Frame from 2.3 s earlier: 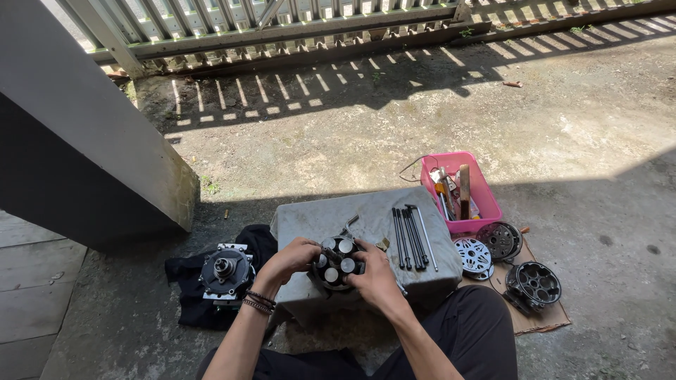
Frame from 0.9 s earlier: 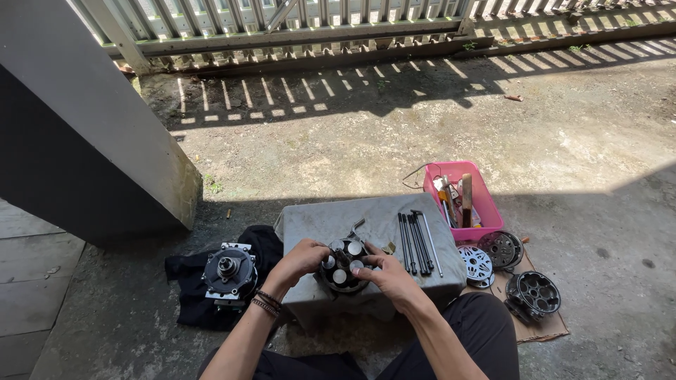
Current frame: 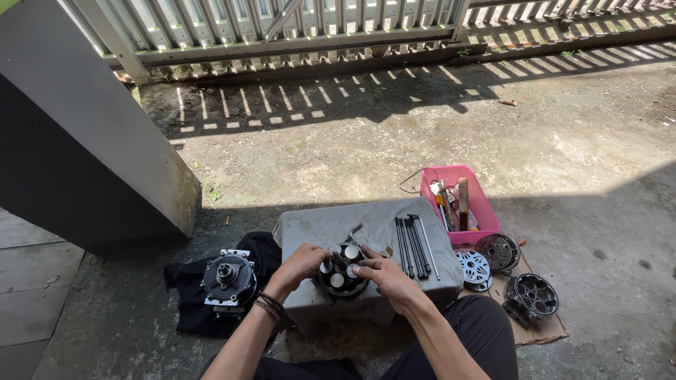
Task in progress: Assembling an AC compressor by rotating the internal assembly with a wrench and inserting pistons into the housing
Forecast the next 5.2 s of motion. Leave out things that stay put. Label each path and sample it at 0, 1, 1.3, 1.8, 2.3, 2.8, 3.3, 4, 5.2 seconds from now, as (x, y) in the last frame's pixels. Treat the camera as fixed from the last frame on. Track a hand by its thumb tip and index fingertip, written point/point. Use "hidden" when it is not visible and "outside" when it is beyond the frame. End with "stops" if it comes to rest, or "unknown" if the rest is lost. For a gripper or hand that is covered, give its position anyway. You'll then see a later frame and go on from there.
right hand: (354, 269)/(351, 271) (353, 269)/(348, 271) (352, 269)/(357, 254) (351, 265)/(350, 273) (352, 264)/(354, 283) (352, 264)/(351, 272) (354, 264)/(349, 270) (357, 265)/(350, 264) (360, 264)/(350, 260)

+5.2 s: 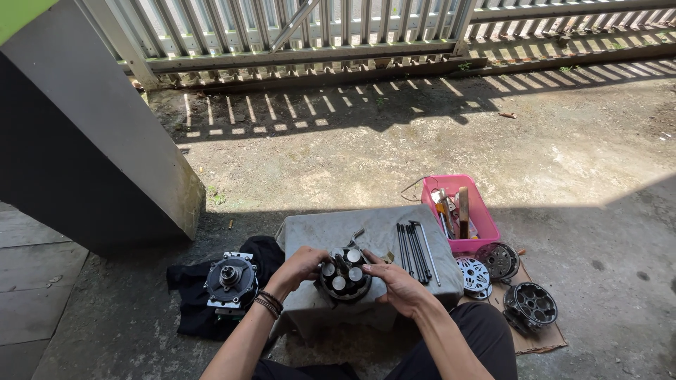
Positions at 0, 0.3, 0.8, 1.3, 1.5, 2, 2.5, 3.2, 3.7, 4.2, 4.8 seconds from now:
left hand: (328, 256)/(325, 266) (328, 255)/(330, 268) (330, 259)/(335, 265) (330, 261)/(333, 262) (332, 263)/(333, 262) (334, 263)/(335, 266) (333, 266)/(334, 264) (339, 265)/(339, 274) stops

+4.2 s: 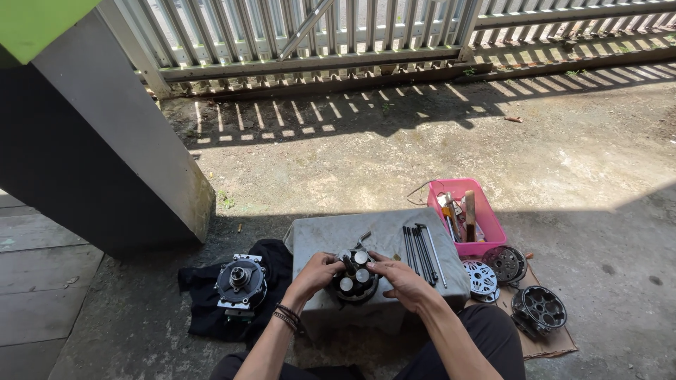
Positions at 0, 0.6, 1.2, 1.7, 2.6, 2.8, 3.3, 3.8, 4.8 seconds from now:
left hand: (346, 265)/(347, 274) (342, 269)/(344, 277) (337, 271)/(335, 281) (342, 269)/(343, 278) (341, 268)/(344, 278) stops

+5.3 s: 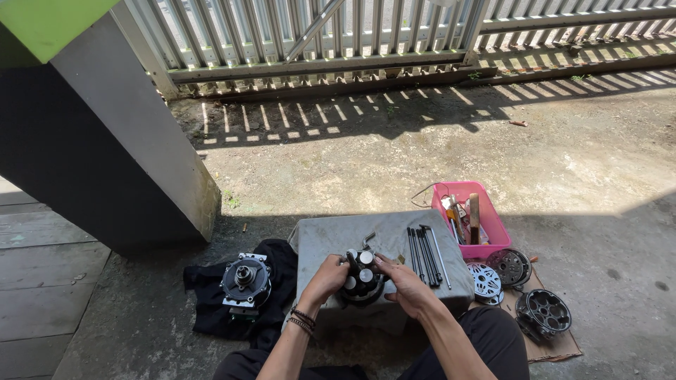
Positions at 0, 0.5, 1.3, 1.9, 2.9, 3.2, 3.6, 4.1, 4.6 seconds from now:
right hand: (377, 260)/(370, 255) (376, 261)/(369, 255) (375, 262)/(370, 255) (374, 264)/(368, 259) (373, 264)/(362, 267) (373, 264)/(361, 271) stops

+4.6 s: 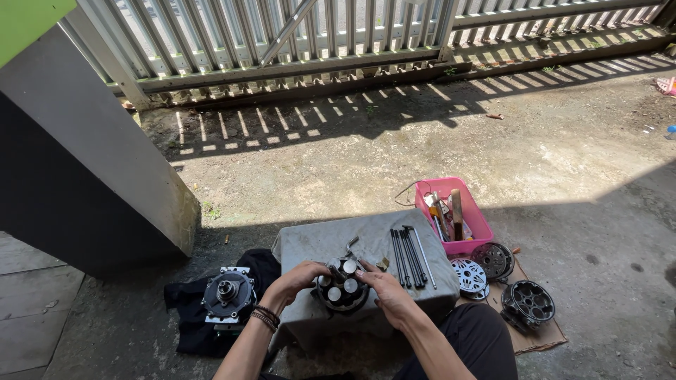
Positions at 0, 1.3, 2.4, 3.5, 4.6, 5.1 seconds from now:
left hand: (327, 270)/(331, 280) (328, 271)/(335, 276) (333, 271)/(333, 275) (332, 273)/(335, 278) (334, 271)/(337, 276) (341, 273)/(335, 285)
right hand: (358, 270)/(347, 278) (345, 280)/(349, 285) (338, 285)/(353, 276) (338, 283)/(350, 276) (341, 282)/(354, 275) (345, 283)/(350, 282)

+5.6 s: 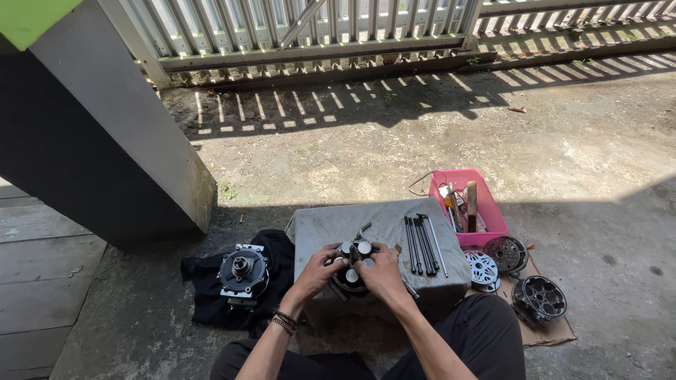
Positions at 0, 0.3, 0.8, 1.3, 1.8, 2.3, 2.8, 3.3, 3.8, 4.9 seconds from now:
left hand: (350, 260)/(346, 266) (347, 275)/(346, 260) (348, 271)/(346, 258) (345, 272)/(346, 252) (348, 270)/(348, 250) (351, 268)/(350, 251) stops
right hand: (359, 264)/(363, 269) (360, 265)/(364, 270) (361, 261)/(362, 269) (357, 270)/(361, 256) (356, 270)/(365, 253) stops

